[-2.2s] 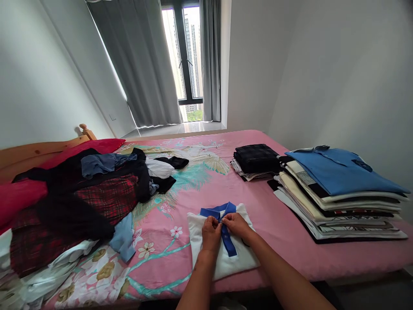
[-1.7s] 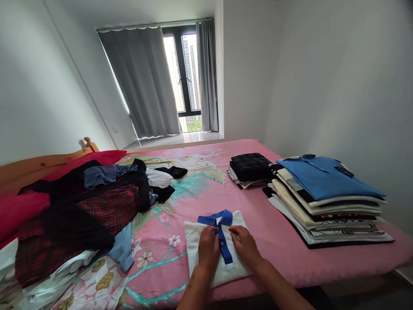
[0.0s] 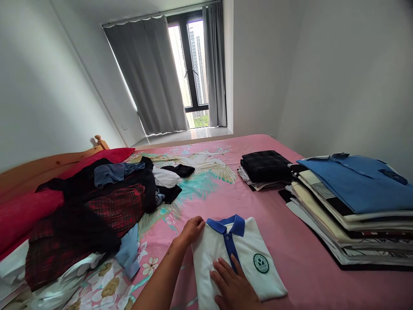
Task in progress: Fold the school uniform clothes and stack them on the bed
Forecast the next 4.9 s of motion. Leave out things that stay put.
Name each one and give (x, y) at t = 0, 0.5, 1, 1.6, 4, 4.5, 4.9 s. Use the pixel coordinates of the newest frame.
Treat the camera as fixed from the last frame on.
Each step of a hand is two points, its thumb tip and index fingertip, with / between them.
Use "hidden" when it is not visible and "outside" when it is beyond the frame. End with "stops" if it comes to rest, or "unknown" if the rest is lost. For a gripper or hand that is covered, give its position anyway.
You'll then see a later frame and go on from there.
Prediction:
left hand: (204, 224)/(205, 227) (204, 226)/(207, 222) (195, 224)/(197, 222) (215, 278)/(213, 253) unknown
right hand: (216, 299)/(210, 274) (216, 297)/(210, 273) (219, 294)/(211, 272) (254, 251)/(259, 234) (264, 253)/(269, 266) (255, 229)/(256, 233) (257, 227)/(256, 230)

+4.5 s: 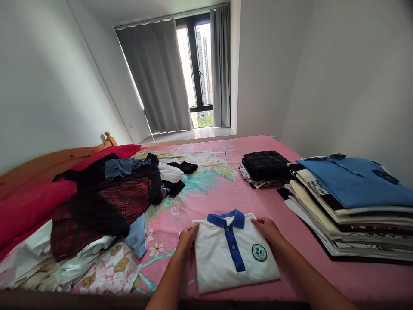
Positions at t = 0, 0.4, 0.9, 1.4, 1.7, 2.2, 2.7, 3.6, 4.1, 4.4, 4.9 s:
left hand: (202, 222)/(200, 230) (202, 223)/(203, 227) (206, 266)/(202, 275) (208, 286)/(202, 299) (208, 284)/(200, 300) (202, 282)/(198, 287) (215, 250)/(205, 233) (198, 229)/(196, 227) (204, 225)/(201, 226) (202, 219)/(201, 219) (228, 264)/(224, 238)
right hand: (253, 219)/(253, 224) (255, 218)/(254, 221) (265, 248)/(271, 260) (273, 271)/(287, 284) (273, 270)/(286, 284) (275, 269)/(284, 280) (213, 220)/(217, 223) unknown

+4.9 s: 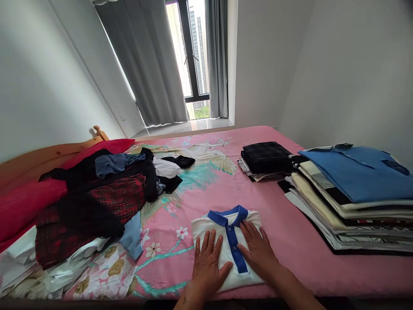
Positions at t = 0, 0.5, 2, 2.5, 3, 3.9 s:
white polo shirt with blue collar: (231, 247) (233, 247) (233, 237) (353, 179) (398, 140) (391, 147)
left hand: (227, 263)/(223, 236) (235, 283)/(240, 261) (204, 236)/(202, 228) unknown
right hand: (240, 243)/(240, 224) (246, 280)/(234, 260) (261, 234)/(253, 232) outside/(385, 156) outside outside

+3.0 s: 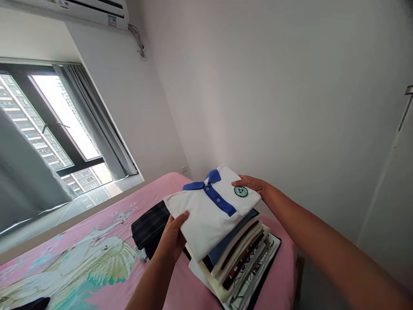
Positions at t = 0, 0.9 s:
white polo shirt with blue collar: (212, 207) (210, 216)
left hand: (190, 214)/(186, 208) (188, 242)/(183, 228)
right hand: (232, 188)/(227, 185) (224, 181)/(227, 175)

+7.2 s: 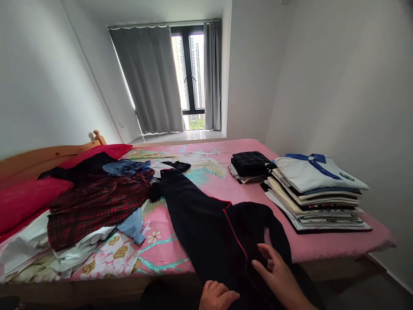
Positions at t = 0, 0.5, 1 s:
left hand: outside/(238, 296) (221, 261)/(224, 235) unknown

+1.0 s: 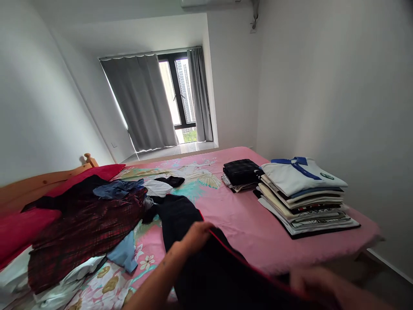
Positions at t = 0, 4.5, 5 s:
black jacket with red trim: hidden (177, 252) (193, 253)

